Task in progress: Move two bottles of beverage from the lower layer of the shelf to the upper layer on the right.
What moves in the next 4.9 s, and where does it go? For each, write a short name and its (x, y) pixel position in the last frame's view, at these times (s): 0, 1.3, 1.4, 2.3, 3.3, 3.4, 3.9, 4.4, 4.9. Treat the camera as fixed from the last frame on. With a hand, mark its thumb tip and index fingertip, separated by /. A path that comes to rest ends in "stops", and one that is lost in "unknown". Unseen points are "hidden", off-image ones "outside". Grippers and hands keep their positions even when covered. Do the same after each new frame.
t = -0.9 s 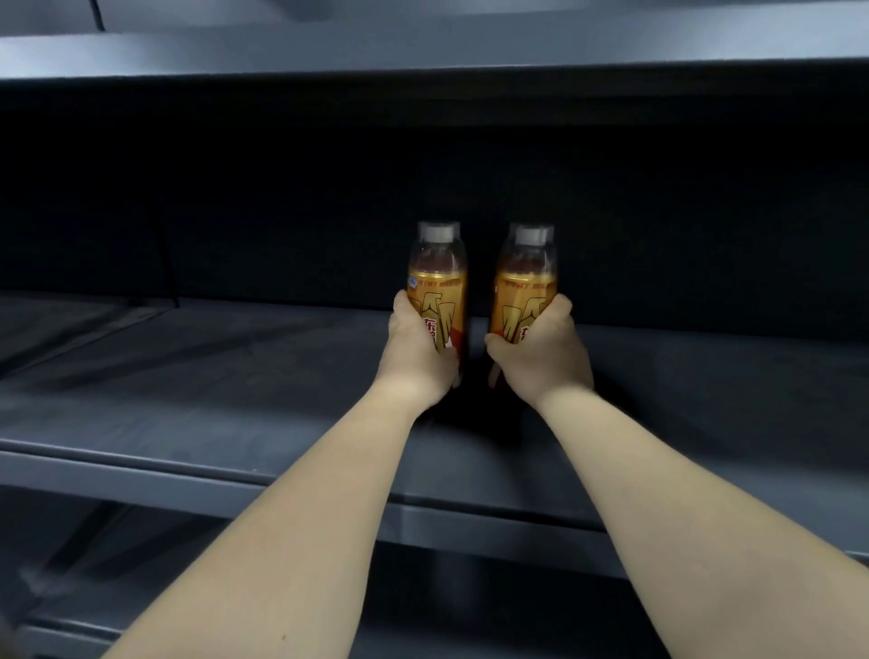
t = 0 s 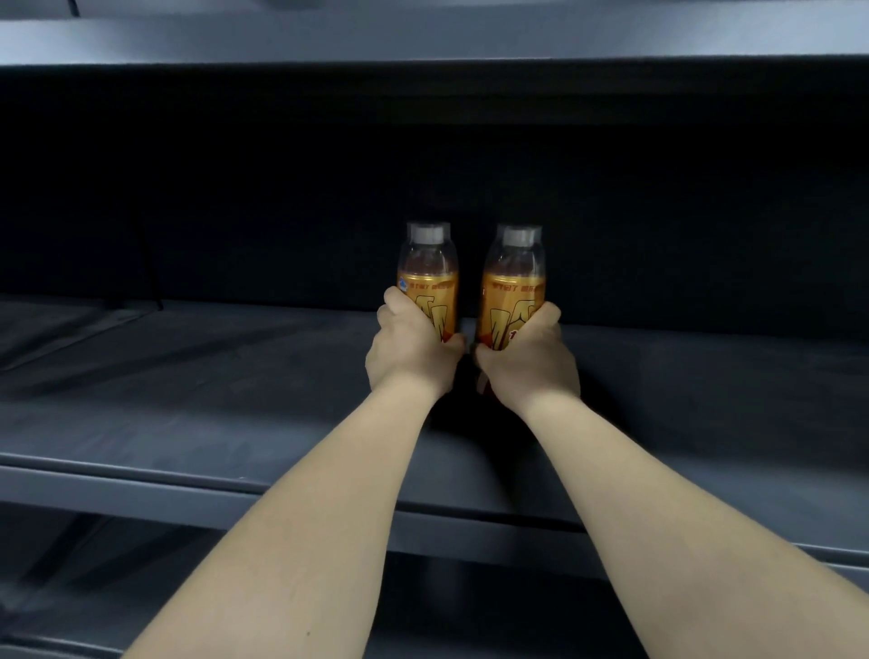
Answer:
orange drink bottle with white cap: (428, 302) (331, 366) (345, 377) hidden hidden hidden hidden hidden hidden
orange drink bottle with white cap: (512, 306) (524, 379) (569, 393) hidden hidden hidden hidden hidden hidden
left hand: (460, 330)/(402, 297) (392, 407)/(285, 346) (415, 424)/(295, 347) unknown
right hand: (480, 341)/(526, 315) (466, 439)/(563, 384) (495, 463)/(617, 400) unknown

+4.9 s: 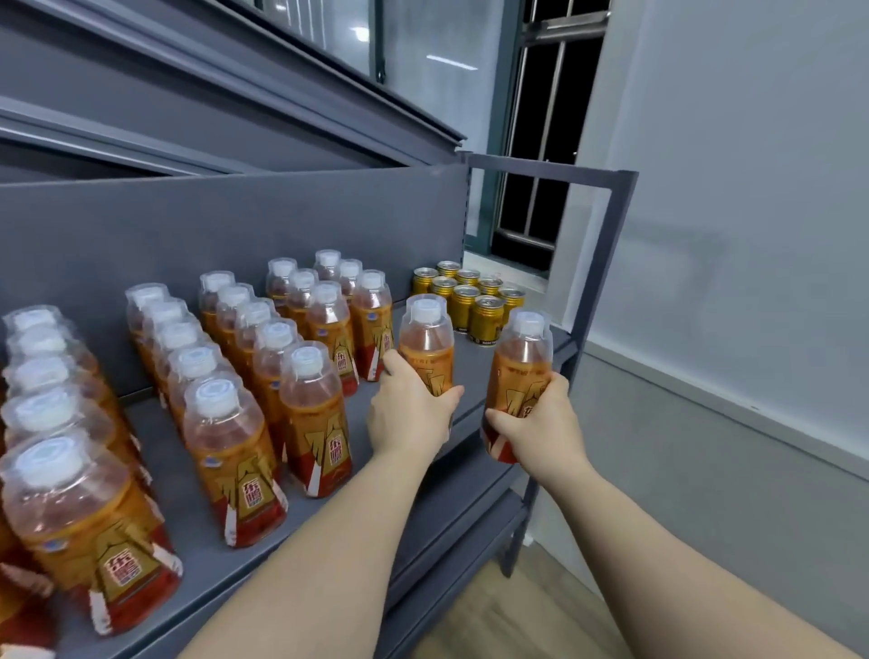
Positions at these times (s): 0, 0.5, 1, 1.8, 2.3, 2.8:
orange drink bottle with white cap: (426, 370) (389, 353) (366, 365) (352, 359) stops
orange drink bottle with white cap: (519, 385) (448, 344) (409, 348) (399, 341) stops
left hand: (458, 381)/(396, 351) (420, 354)/(364, 347) (395, 371)/(332, 363) (383, 377)/(325, 360) stops
right hand: (486, 406)/(531, 374) (433, 367)/(455, 333) (398, 378)/(413, 340) (391, 371)/(402, 333) (389, 373)/(402, 336) (389, 373)/(402, 340)

